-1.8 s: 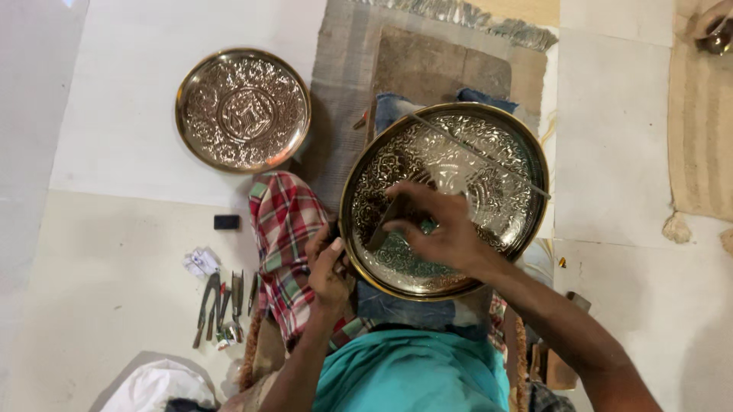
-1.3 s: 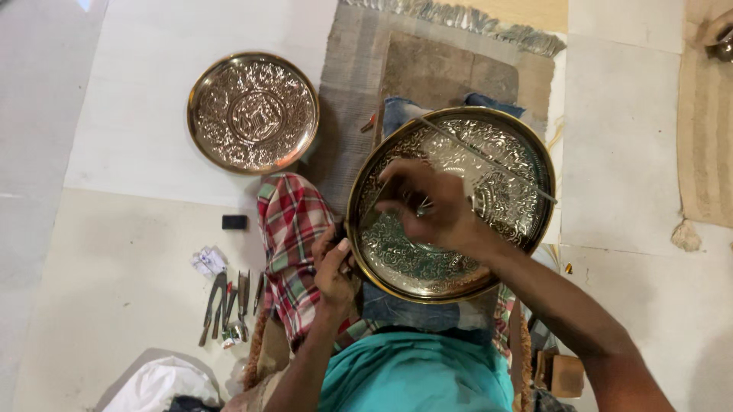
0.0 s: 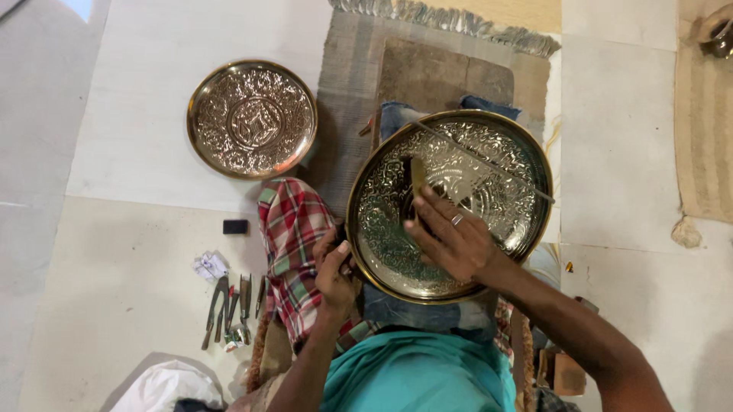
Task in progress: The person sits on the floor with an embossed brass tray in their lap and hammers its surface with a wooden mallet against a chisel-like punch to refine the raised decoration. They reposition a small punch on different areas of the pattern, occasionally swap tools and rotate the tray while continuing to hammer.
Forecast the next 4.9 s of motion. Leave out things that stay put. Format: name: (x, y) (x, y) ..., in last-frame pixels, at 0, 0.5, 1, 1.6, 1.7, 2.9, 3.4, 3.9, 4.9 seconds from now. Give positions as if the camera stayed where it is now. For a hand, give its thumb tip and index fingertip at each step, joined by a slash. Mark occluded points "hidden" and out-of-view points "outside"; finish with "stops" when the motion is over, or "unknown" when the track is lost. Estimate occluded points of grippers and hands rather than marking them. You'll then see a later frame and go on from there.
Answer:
wooden-backed brush: (419, 192) (423, 191) (395, 214) (422, 180) (406, 200) (460, 165) (435, 158) (404, 226) (456, 228)
right hand: (408, 243)/(396, 241) (406, 235)/(393, 229) (407, 226)/(386, 224) (399, 230)/(383, 218) (404, 235)/(385, 225) (470, 164)/(479, 158) (453, 152)/(463, 144) (395, 261)/(390, 249) (448, 261)/(445, 246)

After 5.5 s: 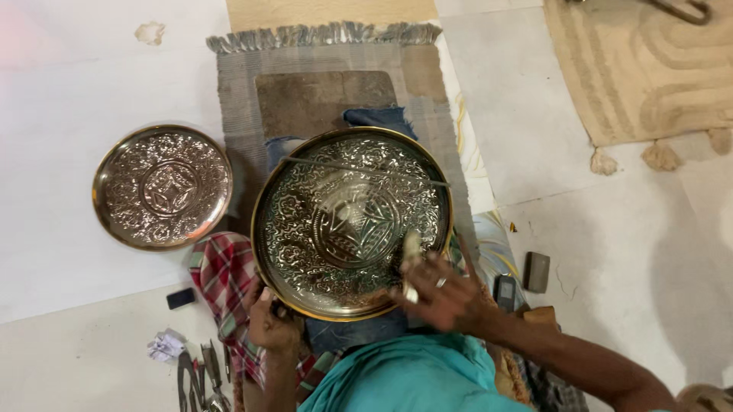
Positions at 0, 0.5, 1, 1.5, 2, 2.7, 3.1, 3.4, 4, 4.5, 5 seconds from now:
wooden-backed brush: (411, 265) (411, 233) (473, 266) (480, 269) stops
wooden mallet stick: hidden hidden hidden (467, 284) (504, 265) (390, 243) (433, 255) (399, 257) (447, 259) (448, 259) (430, 254)
small metal punch: (279, 309) (254, 284) (192, 309) (338, 293) (340, 291) (339, 285) (341, 286) (342, 287) hidden hidden (350, 276)
left hand: (263, 291)/(270, 266) (248, 281)/(250, 258) (224, 305)/(209, 297) (344, 289)/(338, 270) (337, 291)/(339, 275) (336, 297)/(336, 274) (340, 297)/(338, 277) (339, 302)/(333, 276) (344, 308)/(335, 276) (343, 309)/(336, 272) (341, 304)/(342, 269)
right hand: (410, 293)/(394, 287) (415, 264)/(397, 249) (481, 246)/(473, 233) (458, 302)/(464, 284) (485, 315)/(473, 263) (449, 262)/(398, 219) (452, 279)/(396, 242) (446, 280)/(394, 236) (467, 279)/(416, 244) (472, 279)/(423, 246) (463, 280)/(434, 236)

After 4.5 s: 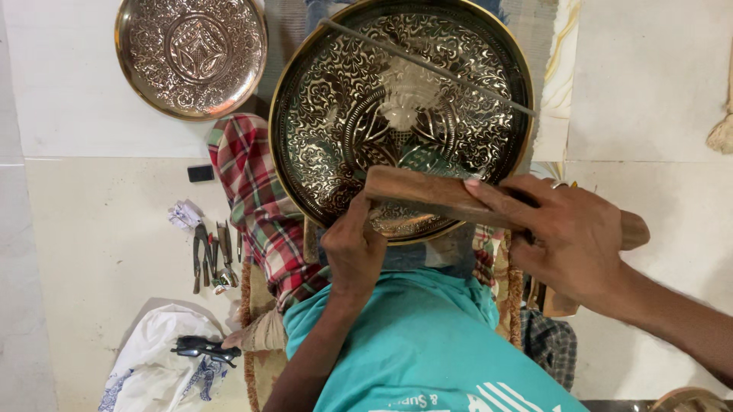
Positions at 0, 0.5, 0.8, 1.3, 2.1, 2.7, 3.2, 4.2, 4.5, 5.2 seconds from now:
wooden mallet stick: (502, 206) (484, 195) (514, 164) (478, 184) (495, 124) (465, 213) (462, 225) (453, 135) (409, 187) (394, 167)
small metal punch: hidden (379, 195) (380, 192) (379, 193) (377, 193) (427, 275) (393, 212) (389, 194) (386, 194) (381, 195)
left hand: (363, 228)/(364, 188) (363, 223)/(372, 185) (363, 223)/(371, 185) (365, 221)/(369, 175) (365, 221)/(367, 184) (401, 279)/(442, 261) (375, 215)/(400, 197) (361, 204)/(387, 183) (363, 205)/(379, 195) (360, 204)/(375, 181)
right hand: (523, 236)/(477, 183) (513, 235)/(499, 174) (507, 208)/(514, 155) (515, 215)/(478, 175) (504, 183)/(514, 109) (446, 271)/(438, 228) (425, 268)/(432, 241) (465, 215)/(477, 182) (484, 231)/(475, 191) (468, 222)/(466, 174)

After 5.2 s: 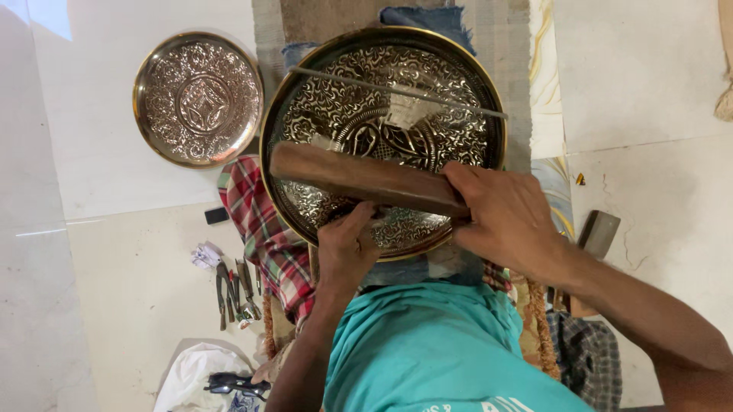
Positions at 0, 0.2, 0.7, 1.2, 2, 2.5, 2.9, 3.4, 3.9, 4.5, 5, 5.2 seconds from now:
wooden mallet stick: (384, 184) (384, 187) (386, 169) (389, 191) (401, 180) (392, 196) (402, 173) (471, 201) (440, 205) (434, 203) (443, 205) (432, 211)
small metal punch: (378, 213) (376, 217) (379, 209) (378, 216) (387, 209) (382, 208) (377, 208) (410, 208) (405, 210) (398, 212) (408, 210) (410, 210)
left hand: (360, 224)/(370, 200) (362, 225)/(375, 192) (363, 229)/(375, 201) (362, 230)/(377, 195) (361, 229)/(378, 199) (363, 225)/(376, 202) (361, 215)/(372, 198) (376, 235)/(405, 191) (375, 224)/(403, 196) (373, 227)/(403, 198) (369, 228)/(407, 197) (376, 232)/(407, 199)
right hand: (463, 227)/(454, 181) (462, 226)/(451, 180) (448, 225)/(447, 193) (462, 236)/(456, 195) (449, 240)/(447, 208) (467, 226)/(465, 190) (452, 234)/(451, 204) (462, 259)/(476, 235) (485, 260)/(491, 227) (478, 254)/(483, 223) (474, 260)/(486, 227) (473, 264)/(481, 229)

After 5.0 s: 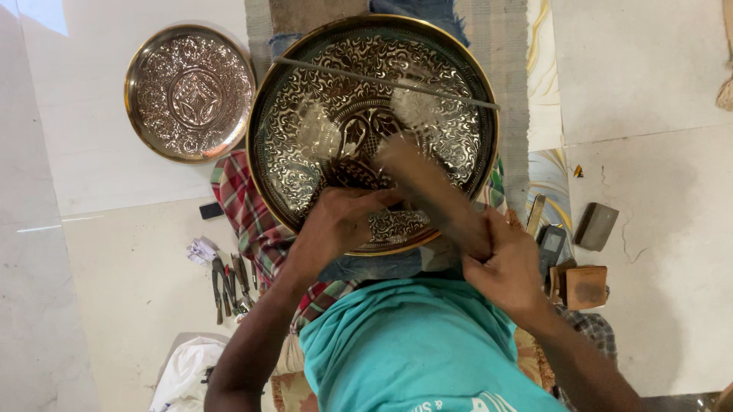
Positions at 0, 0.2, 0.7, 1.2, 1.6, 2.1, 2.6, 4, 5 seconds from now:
wooden mallet stick: (438, 199) (427, 205) (483, 195) (445, 190) (505, 188) (440, 200) (445, 196) (447, 194) (397, 189)
small metal punch: (401, 204) (403, 204) (410, 206) (410, 208) (418, 206) (406, 202) (407, 200) (346, 211) (362, 228)
left hand: (362, 222)/(399, 191) (369, 227)/(399, 193) (364, 221)/(401, 193) (370, 222)/(405, 195) (370, 216)/(412, 191) (372, 223)/(410, 190) (369, 224)/(403, 189) (351, 223)/(348, 203) (352, 227)/(352, 210)
right hand: (468, 254)/(481, 221) (468, 258)/(476, 223) (464, 241)/(474, 221) (463, 258)/(468, 226) (465, 239)/(476, 228) (475, 256)/(483, 231) (471, 252)/(483, 216) (449, 241)/(459, 221) (481, 212)/(474, 174)

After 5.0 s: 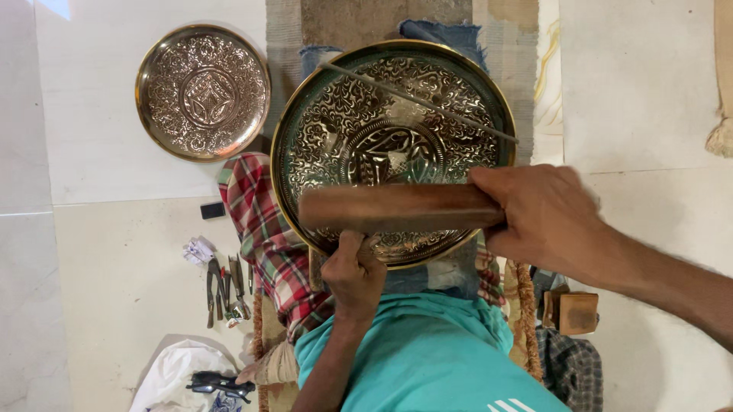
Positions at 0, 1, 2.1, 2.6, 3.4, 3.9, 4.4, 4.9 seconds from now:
wooden mallet stick: (412, 207) (400, 204) (423, 210) (413, 213) (405, 195) (511, 210) (418, 189) (388, 200)
small metal punch: (370, 241) (369, 242) hidden hidden (363, 230) (380, 217) (387, 215) hidden
left hand: (360, 239)/(362, 223) (360, 247)/(357, 222) (362, 250)/(363, 223) (364, 248)/(365, 219) (356, 231)/(358, 215) (362, 226)/(384, 203) (363, 231)/(383, 203) (364, 232)/(378, 208)
right hand: (492, 235)/(488, 199) (470, 241)/(462, 211) (464, 231)/(461, 198) (461, 230)/(450, 201) (468, 227)/(458, 185) (461, 293)/(482, 257) (454, 255)/(460, 220) (461, 252)/(457, 206)

